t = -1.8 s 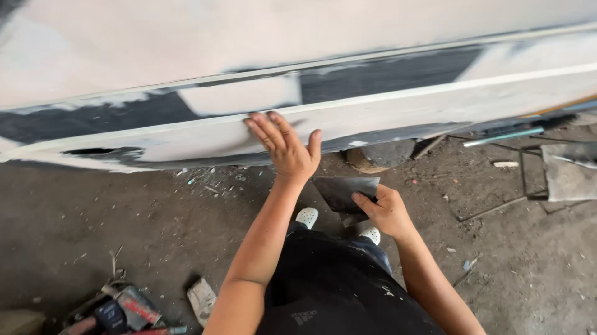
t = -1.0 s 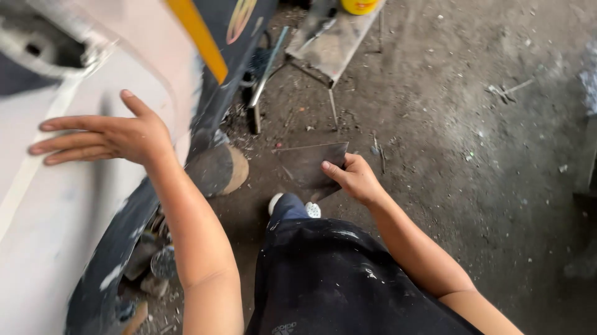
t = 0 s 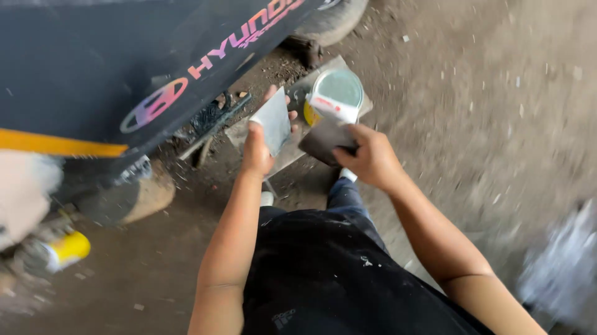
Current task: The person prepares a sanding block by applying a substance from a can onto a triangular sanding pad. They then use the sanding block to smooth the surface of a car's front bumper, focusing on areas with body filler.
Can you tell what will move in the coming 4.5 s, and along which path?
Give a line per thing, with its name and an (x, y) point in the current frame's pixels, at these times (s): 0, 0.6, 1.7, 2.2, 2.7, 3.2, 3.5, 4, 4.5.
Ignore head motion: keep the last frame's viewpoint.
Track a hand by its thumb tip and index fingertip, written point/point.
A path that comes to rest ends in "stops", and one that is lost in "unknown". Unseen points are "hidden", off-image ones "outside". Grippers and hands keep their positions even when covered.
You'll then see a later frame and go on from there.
metal putty spreader (larger): (272, 121) (345, 160) hidden (432, 129) (382, 146) (376, 97) (381, 98) (382, 108) (373, 110)
metal putty spreader (smaller): (326, 141) (341, 142) (421, 90) (395, 96) (381, 37) (373, 66) (376, 67) (379, 67) (391, 74)
white and red hardener tube: (334, 109) (334, 109) (334, 109) (334, 109) (334, 109) (334, 109) (339, 96) (336, 104) (330, 103)
left hand: (244, 125)/(273, 90) (353, 160)/(319, 157) (424, 157)/(418, 158) (434, 110)/(410, 115) (393, 150)/(386, 160) (351, 100)/(341, 113) (356, 94)/(346, 113) (355, 103)/(341, 118) (351, 97)/(346, 112)
right hand: (336, 153)/(341, 129) (352, 159)/(341, 151) (426, 86)/(418, 91) (413, 84)/(401, 94) (381, 23)/(365, 22) (348, 65)/(345, 58) (349, 65)/(348, 60) (349, 62)/(347, 58) (361, 62)/(359, 58)

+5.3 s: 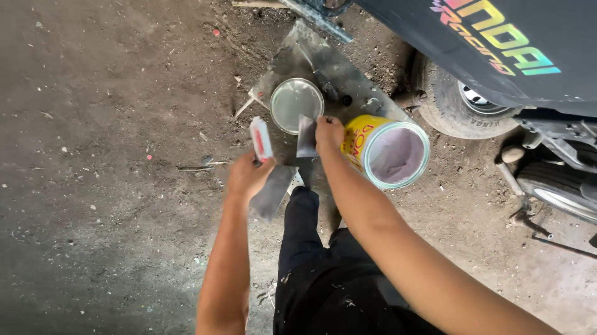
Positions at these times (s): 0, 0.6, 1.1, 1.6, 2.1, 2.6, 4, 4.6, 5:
metal putty spreader (larger): (272, 192) (300, 134) (344, 199) (369, 185) (347, 199) (371, 183) (368, 249) (338, 239) (339, 186)
metal putty spreader (smaller): (308, 137) (374, 224) (384, 142) (370, 147) (407, 167) (531, 259) (422, 177) (377, 157) (444, 192)
white and red hardener tube: (261, 140) (293, 89) (300, 109) stops
left hand: (273, 161)/(264, 156) (296, 109)/(269, 104) (326, 191)/(326, 183) (348, 183)/(351, 175) (330, 204)/(329, 187) (355, 180)/(358, 167) (341, 266)/(340, 239) (313, 259)/(319, 228) (315, 191)/(322, 173)
right hand: (321, 115)/(323, 118) (381, 216)/(369, 194) (392, 149)/(386, 136) (376, 151)/(372, 147) (419, 175)/(412, 162) (544, 269)/(556, 273) (429, 183)/(420, 172) (389, 160)/(382, 147) (451, 201)/(450, 192)

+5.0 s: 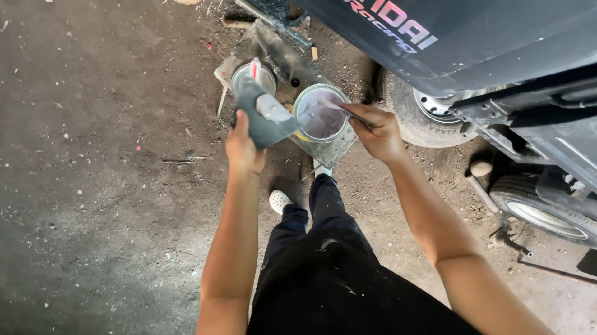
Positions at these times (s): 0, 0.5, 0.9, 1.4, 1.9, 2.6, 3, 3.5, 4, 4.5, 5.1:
metal putty spreader (larger): (264, 115) (312, 123) (290, 147) (281, 165) (278, 156) (294, 158) (272, 157) (275, 168) (263, 166) (238, 165) (215, 115)
metal putty spreader (smaller): (341, 110) (352, 151) (328, 152) (337, 142) (360, 151) (361, 165) (322, 188) (308, 163) (291, 196) (272, 147) (229, 45)
left hand: (239, 112)/(250, 105) (294, 112)/(304, 102) (267, 143)/(274, 126) (253, 158)/(266, 139) (243, 147)/(257, 133) (264, 151)/(284, 138) (238, 162)/(240, 139) (269, 188)/(270, 159) (233, 165)/(235, 144) (204, 164)/(219, 151) (175, 108)/(192, 98)
right hand: (350, 120)/(344, 107) (354, 176)/(351, 171) (335, 177)/(323, 175) (336, 165)/(326, 162) (370, 175)/(383, 145) (387, 198)/(383, 158) (342, 213)/(327, 190) (309, 208)/(287, 196) (305, 225)/(288, 208) (304, 164)/(286, 132) (255, 35)/(232, 30)

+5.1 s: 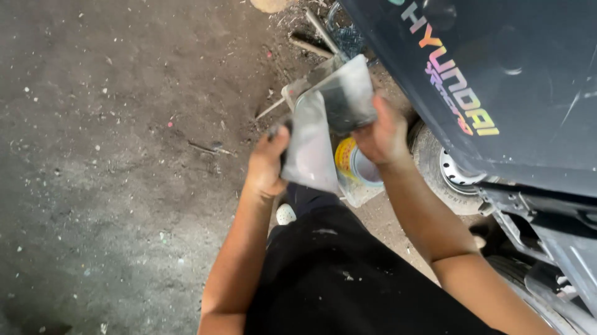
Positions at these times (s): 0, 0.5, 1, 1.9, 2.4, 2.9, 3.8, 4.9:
metal putty spreader (larger): (309, 146) (288, 113) (259, 122) (233, 167) (273, 163) (288, 177) (316, 209) (360, 217)
metal putty spreader (smaller): (345, 95) (280, 73) (252, 89) (236, 132) (288, 125) (307, 141) (324, 163) (361, 166)
round metal can lid: (312, 109) (312, 109) (312, 109) (310, 108) (375, 144) (383, 154) stops
white and red hardener tube: (318, 122) (317, 120) (312, 117) (297, 131) (348, 168) (355, 169) (366, 196) (407, 195)
left hand: (280, 131)/(292, 124) (266, 101)/(275, 100) (239, 111)/(250, 111) (212, 155)/(224, 151) (257, 146)/(269, 144) (273, 157)/(283, 156) (303, 190)/(310, 189) (347, 196)/(356, 195)
right hand: (374, 97)/(351, 84) (323, 106)/(325, 113) (305, 115)/(317, 112) (298, 125)/(298, 120) (352, 169)/(356, 158) (355, 176)/(361, 162) (357, 209)/(366, 193) (407, 206)/(416, 194)

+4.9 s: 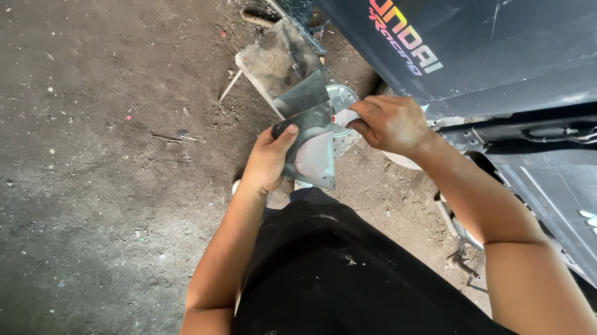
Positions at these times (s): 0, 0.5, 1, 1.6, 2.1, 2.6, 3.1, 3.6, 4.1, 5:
metal putty spreader (larger): (309, 147) (313, 142) (318, 142) (301, 128) (315, 145) (294, 116) (280, 110) (280, 106) (272, 104) (268, 101)
metal putty spreader (smaller): (302, 95) (306, 89) (312, 90) (285, 76) (300, 93) (341, 83) (312, 91) (304, 109) (333, 90) (312, 113)
left hand: (293, 127)/(303, 128) (298, 122)/(305, 125) (304, 123)/(311, 124) (277, 115)/(283, 116) (291, 132)/(301, 127) (273, 112)/(278, 101) (259, 105)/(264, 95) (250, 99)/(260, 94) (245, 105)/(251, 97) (237, 97)/(245, 88)
right hand: (347, 123)/(353, 110) (351, 119)/(357, 106) (356, 119)/(361, 105) (346, 108)/(344, 97) (344, 88)/(318, 79) (344, 102)/(337, 75) (311, 133)/(302, 111) (304, 142)/(292, 118) (331, 122)/(326, 89) (323, 140)/(310, 111)

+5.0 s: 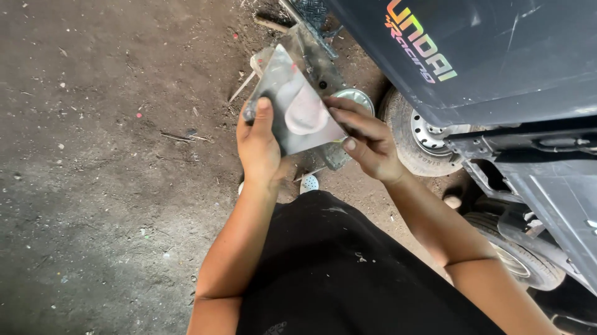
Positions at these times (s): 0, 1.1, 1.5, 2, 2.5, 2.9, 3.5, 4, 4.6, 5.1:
metal putty spreader (larger): (292, 106) (288, 106) (280, 112) (295, 97) (274, 108) (206, 104) (215, 115) (219, 113) (227, 86) (216, 92)
metal putty spreader (smaller): (336, 119) (321, 108) (329, 119) (321, 110) (326, 125) (326, 214) (317, 226) (291, 217) (254, 113) (232, 101)
left hand: (264, 102)/(270, 93) (275, 106)/(274, 96) (252, 106)/(260, 98) (284, 116)/(281, 95) (245, 101)/(254, 91) (179, 100)/(193, 83) (184, 110)/(200, 95) (187, 102)/(204, 88) (219, 101)/(217, 85) (185, 84)/(198, 78)
right hand: (346, 145)/(334, 117) (324, 148)/(313, 127) (335, 148)/(323, 124) (320, 159)/(305, 140) (330, 152)/(318, 125) (354, 280)/(333, 230) (399, 267)/(372, 284) (347, 330)/(310, 255) (256, 149)/(241, 129) (246, 140)/(225, 109)

